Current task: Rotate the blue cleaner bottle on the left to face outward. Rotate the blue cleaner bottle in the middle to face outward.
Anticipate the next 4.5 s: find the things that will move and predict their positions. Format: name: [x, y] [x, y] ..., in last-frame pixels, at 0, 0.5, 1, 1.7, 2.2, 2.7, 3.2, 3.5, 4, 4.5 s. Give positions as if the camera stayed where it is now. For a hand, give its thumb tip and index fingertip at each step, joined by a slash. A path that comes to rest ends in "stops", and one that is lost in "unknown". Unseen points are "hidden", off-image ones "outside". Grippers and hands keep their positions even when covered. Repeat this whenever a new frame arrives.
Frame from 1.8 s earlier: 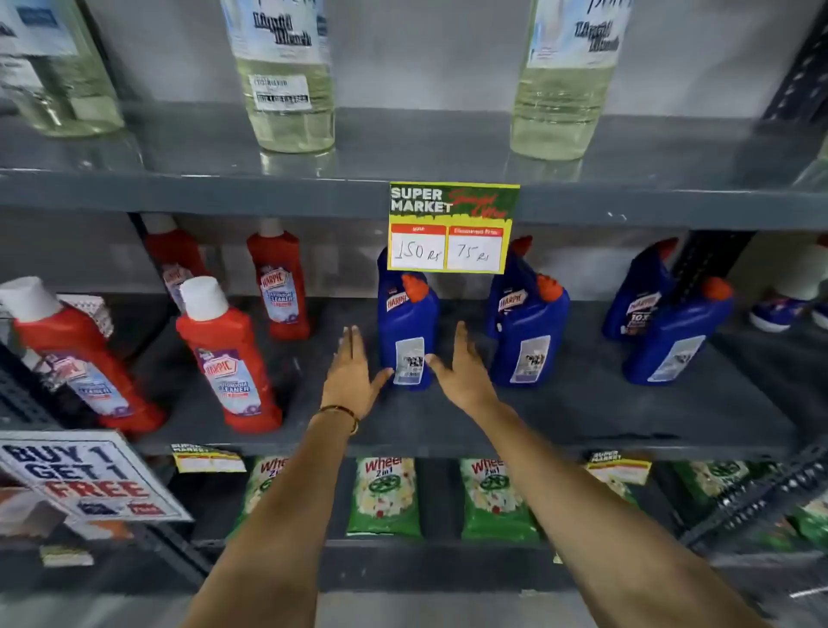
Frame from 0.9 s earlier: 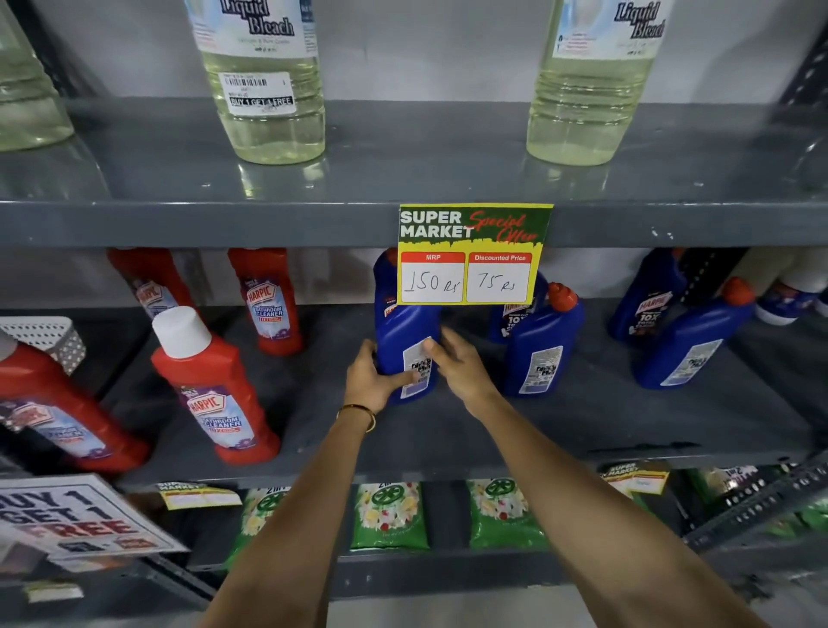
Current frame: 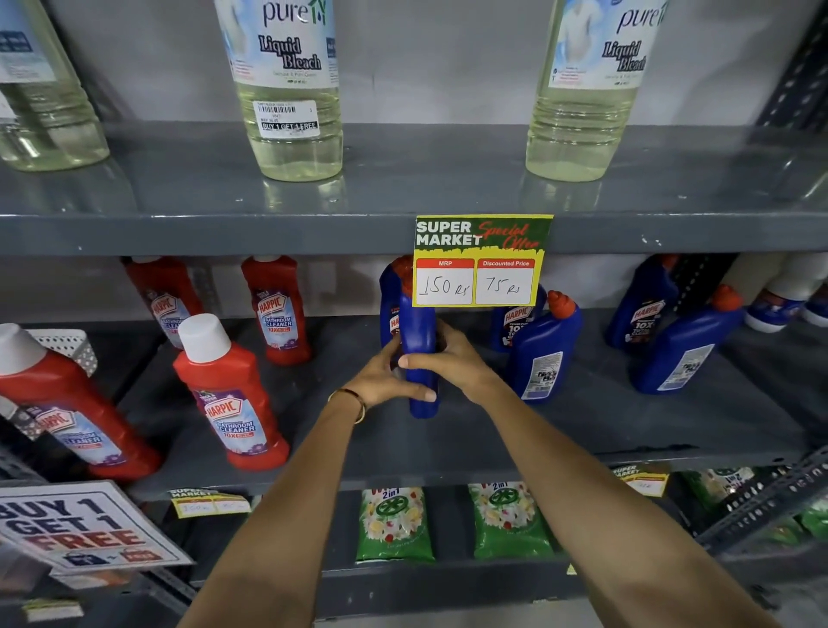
blue Harpic cleaner bottle: [542, 351] [542, 351] [542, 351] [542, 351] [542, 351] [542, 350] [548, 347] [559, 325] [579, 330] [576, 332]
left hand: [436, 395]/[428, 342] [444, 377]/[393, 347] [410, 383]/[390, 366] [412, 392]/[385, 381] [517, 394]/[484, 371] [546, 389]/[514, 361] [543, 382]/[518, 363] [558, 362]/[530, 353] [578, 383]/[550, 350] [596, 386]/[552, 348]
right hand: [397, 363]/[405, 330] [414, 351]/[414, 316] [424, 362]/[420, 328] [454, 360]/[472, 346] [566, 371]/[577, 371] [557, 357]/[549, 345] [556, 349]/[549, 344] [566, 323]/[558, 310] [558, 341]/[565, 309] [571, 350]/[562, 319]

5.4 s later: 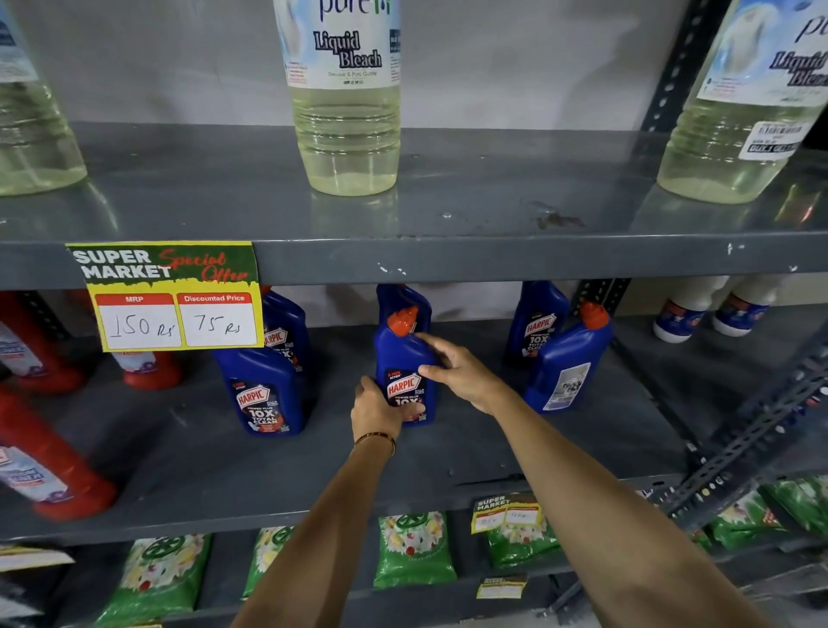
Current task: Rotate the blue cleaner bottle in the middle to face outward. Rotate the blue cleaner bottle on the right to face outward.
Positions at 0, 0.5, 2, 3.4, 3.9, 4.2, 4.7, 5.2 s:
blue Harpic cleaner bottle: [568, 361] [568, 361] [574, 332] [567, 359] [562, 360] [564, 361] [577, 369] [600, 403]
left hand: [426, 408]/[384, 391] [422, 409]/[392, 419] [576, 377]/[549, 370] [578, 398]/[548, 373] [552, 405]/[547, 392] [567, 389]/[546, 390] [564, 388]/[549, 395] [583, 425]/[564, 430]
right hand: [418, 370]/[413, 332] [468, 380]/[490, 359] [564, 341]/[571, 310] [589, 373]/[566, 332] [606, 383]/[580, 380] [598, 377]/[572, 379] [596, 385]/[582, 379] [613, 430]/[599, 415]

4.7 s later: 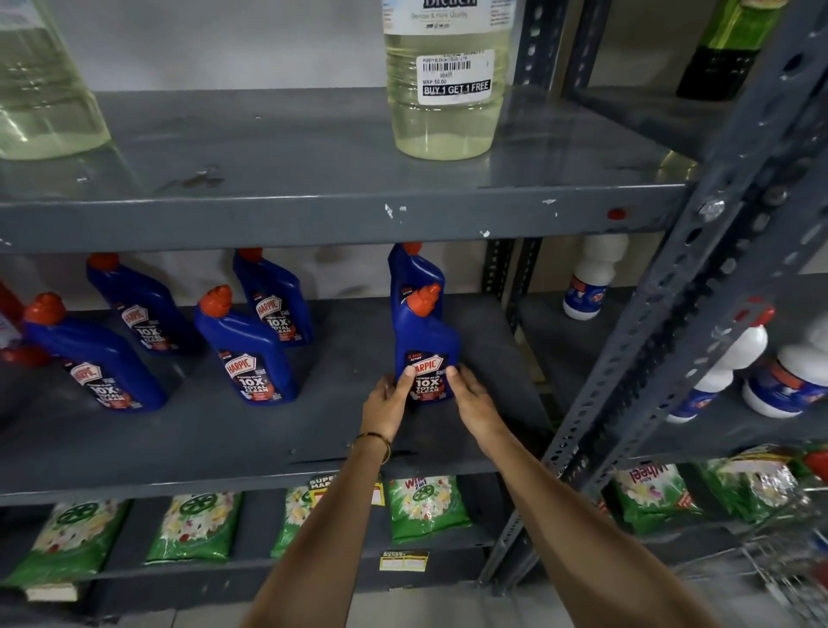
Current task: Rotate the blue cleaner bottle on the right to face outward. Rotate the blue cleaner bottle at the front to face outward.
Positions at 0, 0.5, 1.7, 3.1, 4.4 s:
blue Harpic cleaner bottle: [247, 351] [247, 351] [247, 351] [247, 351] [245, 392]
blue Harpic cleaner bottle: [426, 347] [434, 384] [433, 388] stops
left hand: [411, 367]/[409, 374] [416, 405]/[413, 411] [415, 412]/[408, 413] [206, 406]/[222, 422] [220, 418]/[234, 416]
right hand: [448, 365]/[449, 357] [455, 410]/[456, 395] [458, 413]/[461, 397] [287, 405]/[314, 402] [268, 425]/[284, 425]

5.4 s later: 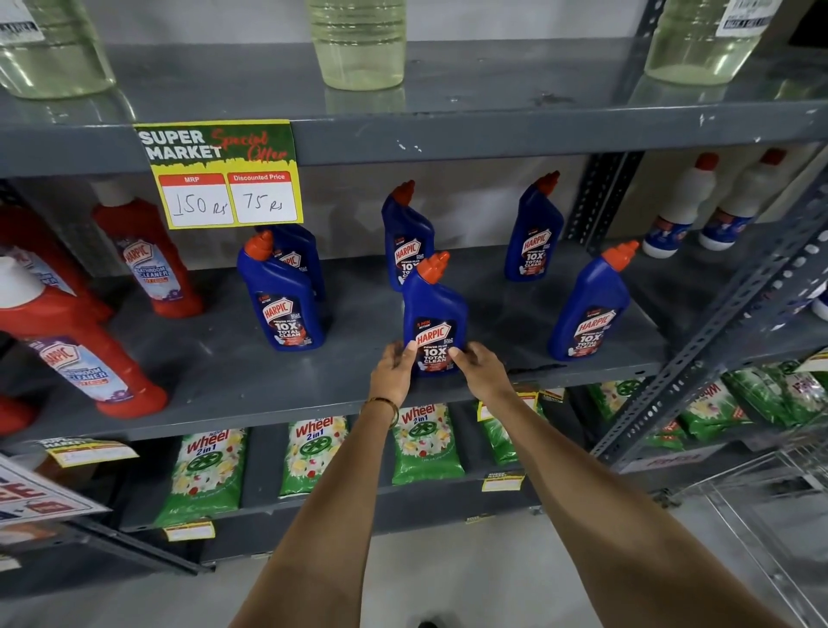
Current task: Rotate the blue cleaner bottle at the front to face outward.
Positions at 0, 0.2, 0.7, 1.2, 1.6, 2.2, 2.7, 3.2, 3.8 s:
blue Harpic cleaner bottle: [281, 295] [281, 295] [281, 295] [281, 295] [281, 294] [280, 316] [278, 335] stops
left hand: [414, 341]/[404, 341] [414, 345]/[411, 348] [337, 351]/[340, 362] [255, 339]/[265, 355] [278, 326]/[277, 320] [274, 347]/[271, 346] [271, 367]/[268, 369] [269, 370]/[266, 369] [266, 374]/[265, 376]
right hand: [450, 347]/[453, 352] [449, 348]/[458, 347] [439, 368]/[455, 369] [319, 342]/[343, 345] [301, 327]/[329, 319] [304, 349]/[316, 347] [304, 370]/[315, 371] stops

